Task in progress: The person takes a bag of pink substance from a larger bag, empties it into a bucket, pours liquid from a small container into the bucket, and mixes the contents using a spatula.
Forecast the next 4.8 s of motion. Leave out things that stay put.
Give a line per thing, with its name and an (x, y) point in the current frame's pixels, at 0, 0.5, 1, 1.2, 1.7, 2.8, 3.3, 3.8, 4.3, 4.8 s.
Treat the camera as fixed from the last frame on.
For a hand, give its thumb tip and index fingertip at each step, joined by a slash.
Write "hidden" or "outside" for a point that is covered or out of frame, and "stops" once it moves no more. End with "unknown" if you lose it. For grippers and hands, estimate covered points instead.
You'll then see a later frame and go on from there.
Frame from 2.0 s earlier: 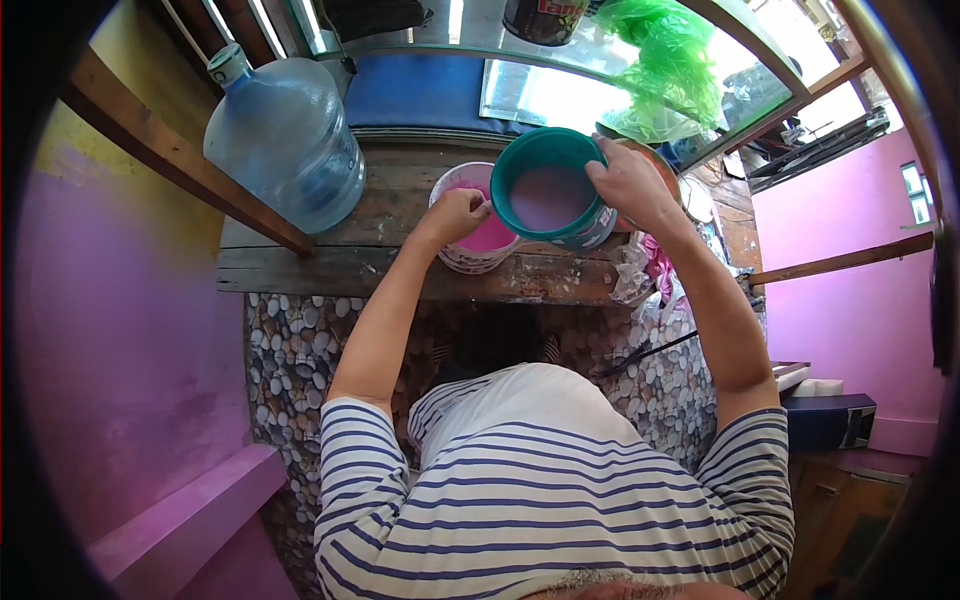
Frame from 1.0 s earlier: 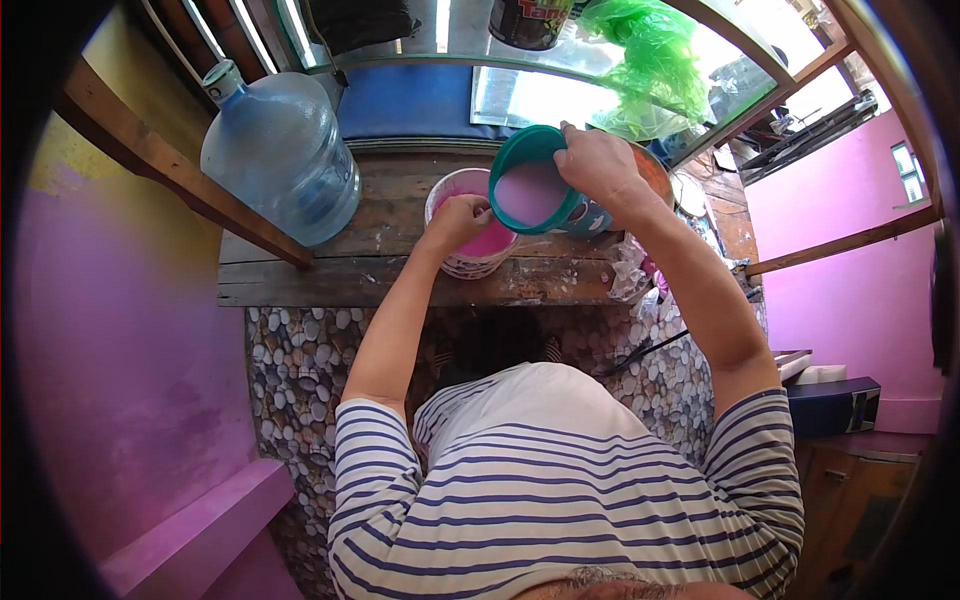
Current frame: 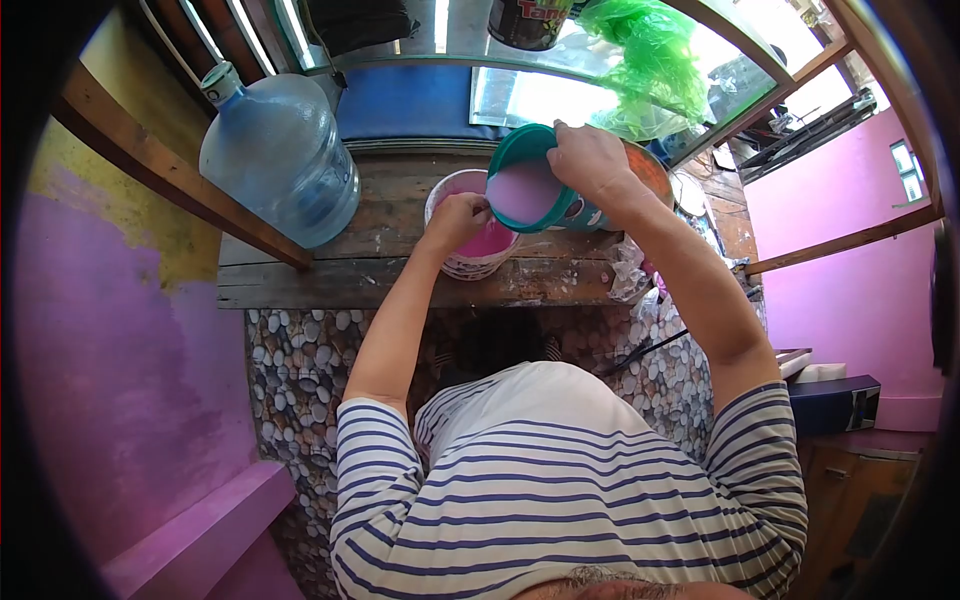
left hand: (489, 213)/(489, 207) (489, 202)/(478, 210) (489, 203)/(479, 215) (490, 207)/(486, 210) (484, 207)/(479, 209) (489, 204)/(483, 207) (483, 202)/(486, 202) (485, 199)/(486, 193) (479, 198)/(471, 204) (475, 185)/(479, 205)

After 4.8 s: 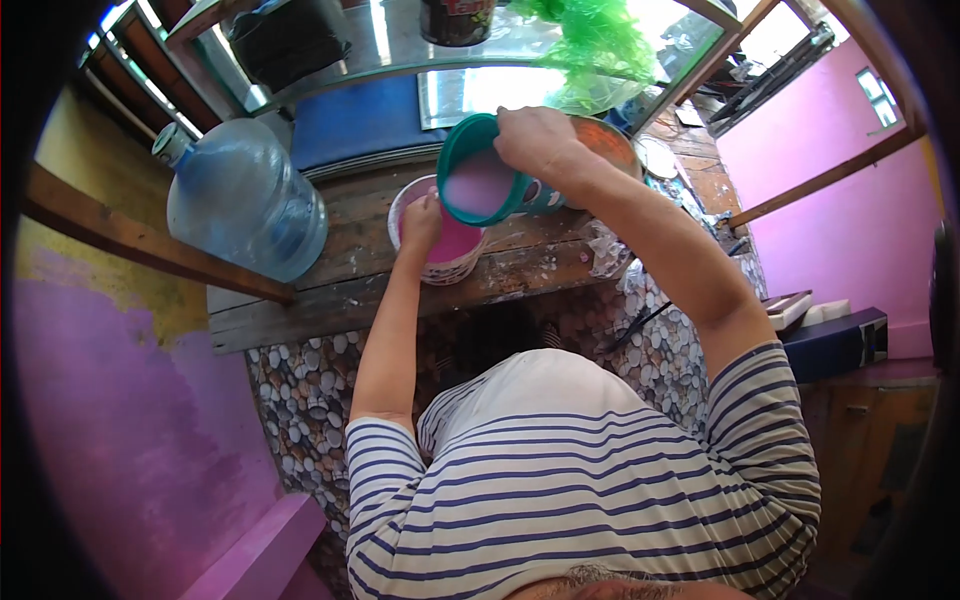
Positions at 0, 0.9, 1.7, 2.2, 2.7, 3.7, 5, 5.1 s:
teal plastic bucket: (489, 172) (483, 170) (516, 174) (550, 232) stops
metal spatula with pink-stained blade: (687, 179) (687, 179) (687, 179) (687, 179) (687, 179) (685, 183) (586, 179) (557, 185)
left hand: (432, 191)/(440, 209) (453, 200)/(456, 210) (438, 195)/(433, 201) (443, 202)/(432, 217) (444, 217)/(432, 225) (456, 205)/(445, 224) (381, 222)/(374, 222) (394, 224)/(390, 228)
right hand: (507, 136)/(508, 124) (500, 134)/(504, 124) (552, 142)/(550, 123) (592, 227)/(594, 207) (587, 239)/(591, 222) (695, 203)/(698, 194) (619, 212)/(613, 207) (586, 217)/(584, 209)

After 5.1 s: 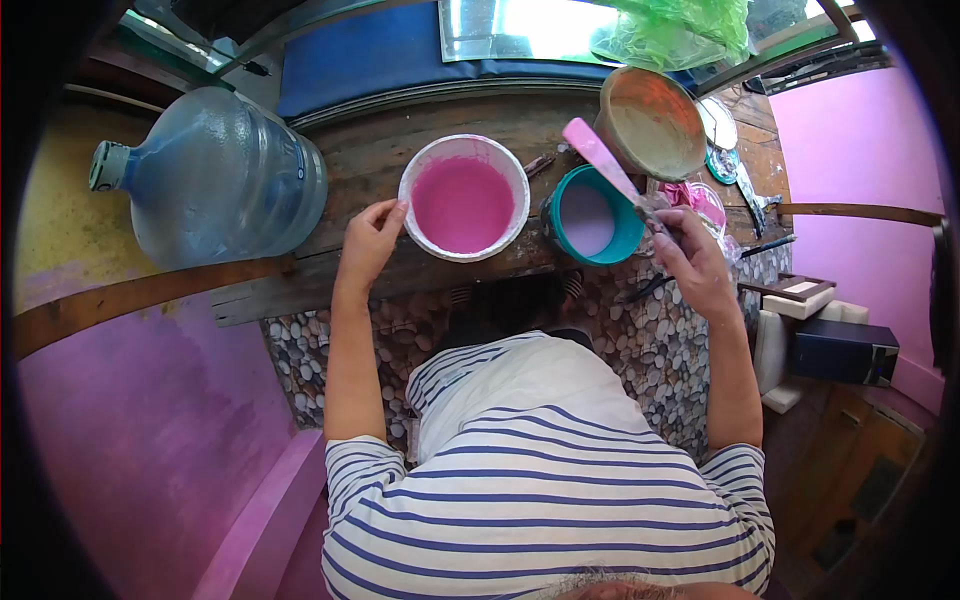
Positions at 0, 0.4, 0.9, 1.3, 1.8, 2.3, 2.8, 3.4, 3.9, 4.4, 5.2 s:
white paint bucket: (463, 198) (474, 200) (466, 226) (473, 237) (474, 232) (473, 232) (472, 229) (471, 230) (471, 228) (469, 223) (477, 232)
metal spatula with pink-stained blade: (626, 184) (550, 218) (505, 227) (476, 234) (475, 254) (466, 249) (472, 259) (484, 222) (487, 223) (471, 243) (489, 234)
left hand: (405, 205)/(401, 204) (414, 208)/(409, 204) (416, 232)/(406, 219) (422, 241)/(414, 222) (427, 237)/(419, 218) (424, 238)/(416, 220) (426, 233)/(418, 215) (426, 235)/(418, 217) (424, 234)/(416, 215) (417, 230)/(409, 212) (429, 236)/(421, 215)
right hand: (657, 239)/(654, 223) (591, 258)/(597, 242) (533, 250)/(529, 222) (490, 246)/(489, 241) (487, 264)/(484, 257) (488, 262)/(486, 255) (497, 263)/(495, 257) (499, 239)/(498, 233) (498, 238)/(499, 233) (485, 252)/(484, 247) (496, 249)/(499, 244)

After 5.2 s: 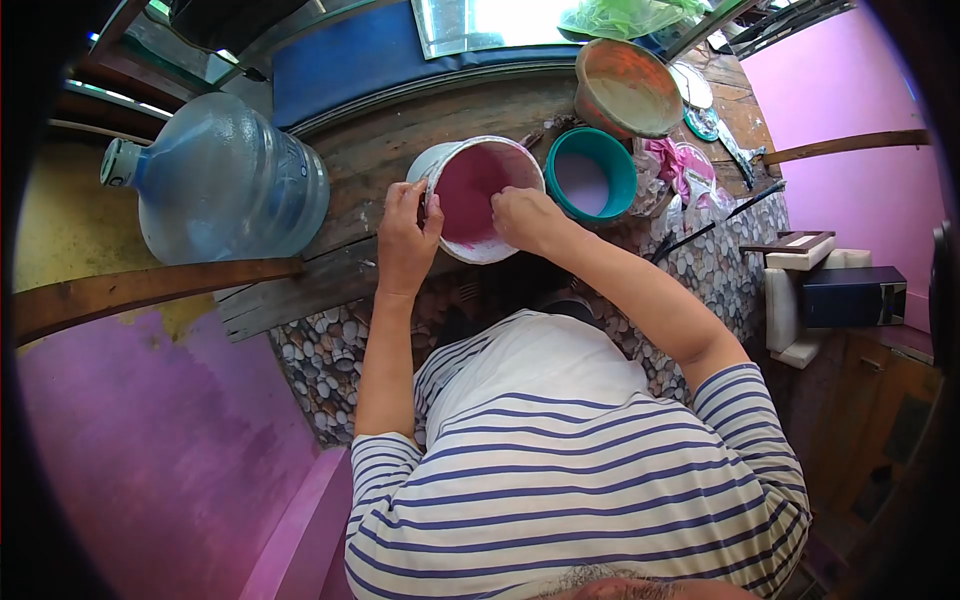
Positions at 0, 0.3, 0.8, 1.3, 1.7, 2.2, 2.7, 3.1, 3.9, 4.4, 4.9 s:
white paint bucket: (480, 198) (479, 199) (478, 201) (454, 215) (461, 229) (479, 236) (497, 226) (506, 220) (496, 209) (493, 207) (489, 205)
metal spatula with pink-stained blade: (492, 198) (493, 221) (482, 205) (489, 231) (500, 227) (502, 197) (506, 212) (501, 228) (481, 187) (467, 197) (496, 213)
left hand: (436, 198)/(427, 181) (434, 199)/(424, 181) (441, 201)/(430, 181) (439, 214)/(426, 197) (464, 224)/(450, 209) (471, 235)/(453, 217) (474, 235)/(459, 216) (480, 233)/(462, 212) (455, 219)/(440, 201) unknown
right hand: (500, 214)/(502, 210) (499, 220)/(498, 214) (503, 212)/(498, 206) (492, 229)/(490, 219) (492, 235)/(493, 224) (506, 199)/(509, 191) (509, 218)/(517, 213) (507, 233)/(514, 227) (493, 203)/(490, 197) (486, 204)/(482, 199) (505, 212)/(504, 208)

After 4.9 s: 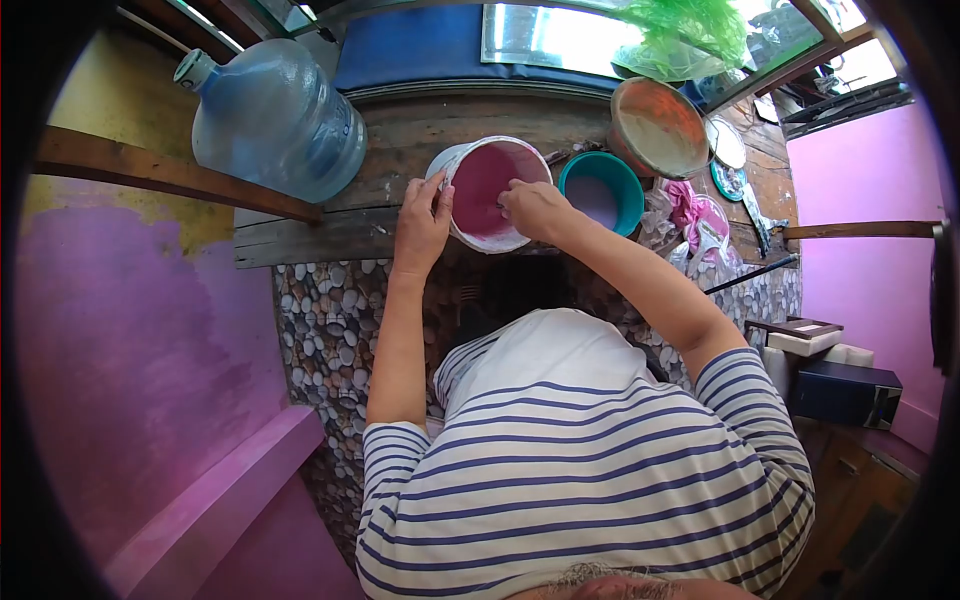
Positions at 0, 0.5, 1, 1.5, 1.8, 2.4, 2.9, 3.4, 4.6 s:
teal plastic bucket: (602, 193) (602, 193) (602, 193) (602, 193) (602, 193) (596, 195) (621, 192) (601, 194) (580, 195)
metal spatula with pink-stained blade: (501, 207) (499, 203) (487, 185) (468, 197) (465, 191) (462, 185) stops
right hand: (509, 208)/(510, 205) (505, 209)/(512, 204) (486, 195)/(490, 179) (475, 210)/(475, 184) (598, 174)/(618, 158) (636, 203)/(642, 208) (670, 191)/(676, 179) (647, 175)/(643, 135) (603, 160)/(601, 131)

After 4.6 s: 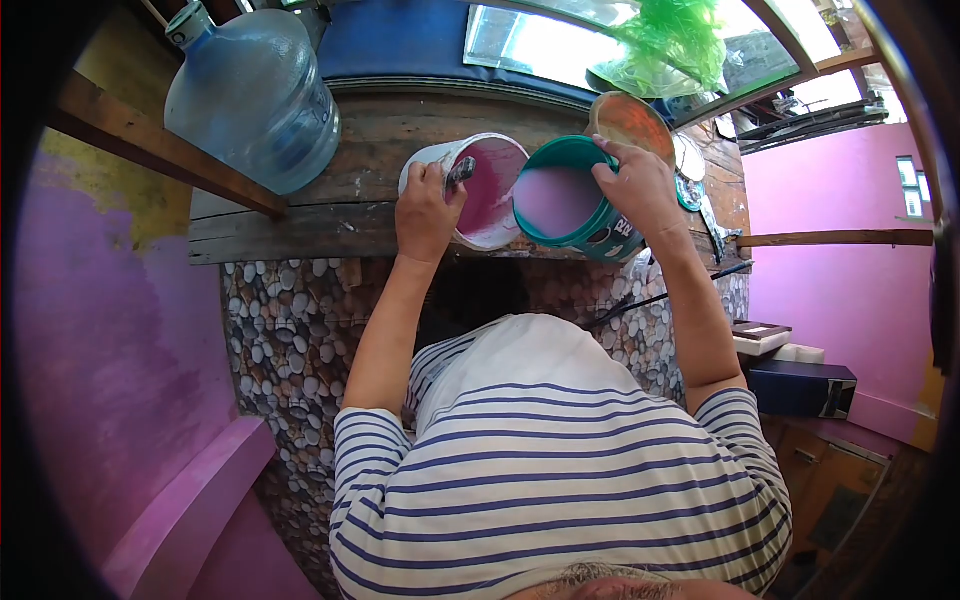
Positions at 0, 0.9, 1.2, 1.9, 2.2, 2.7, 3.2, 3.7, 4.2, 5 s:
metal spatula with pink-stained blade: (456, 175) (452, 172) (433, 170) (426, 164) (447, 158) (484, 179) (468, 169) (456, 175) (473, 203) (480, 200)
left hand: (460, 184)/(442, 170) (456, 179)/(438, 169) (441, 173)/(421, 168) (434, 168)/(415, 161) (442, 174)/(426, 159) (439, 168)/(429, 152) (428, 167)/(420, 152) (432, 168)/(424, 153) (431, 172)/(425, 157) (435, 179)/(430, 162)
right hand: (602, 165)/(599, 138) (624, 172)/(620, 145) (625, 205)/(629, 189) (599, 193)/(623, 174) (442, 173)/(458, 139) (493, 189)/(502, 181) (467, 184)/(468, 186) (464, 182)/(468, 180) (475, 205)/(483, 208) (482, 204)/(488, 205)

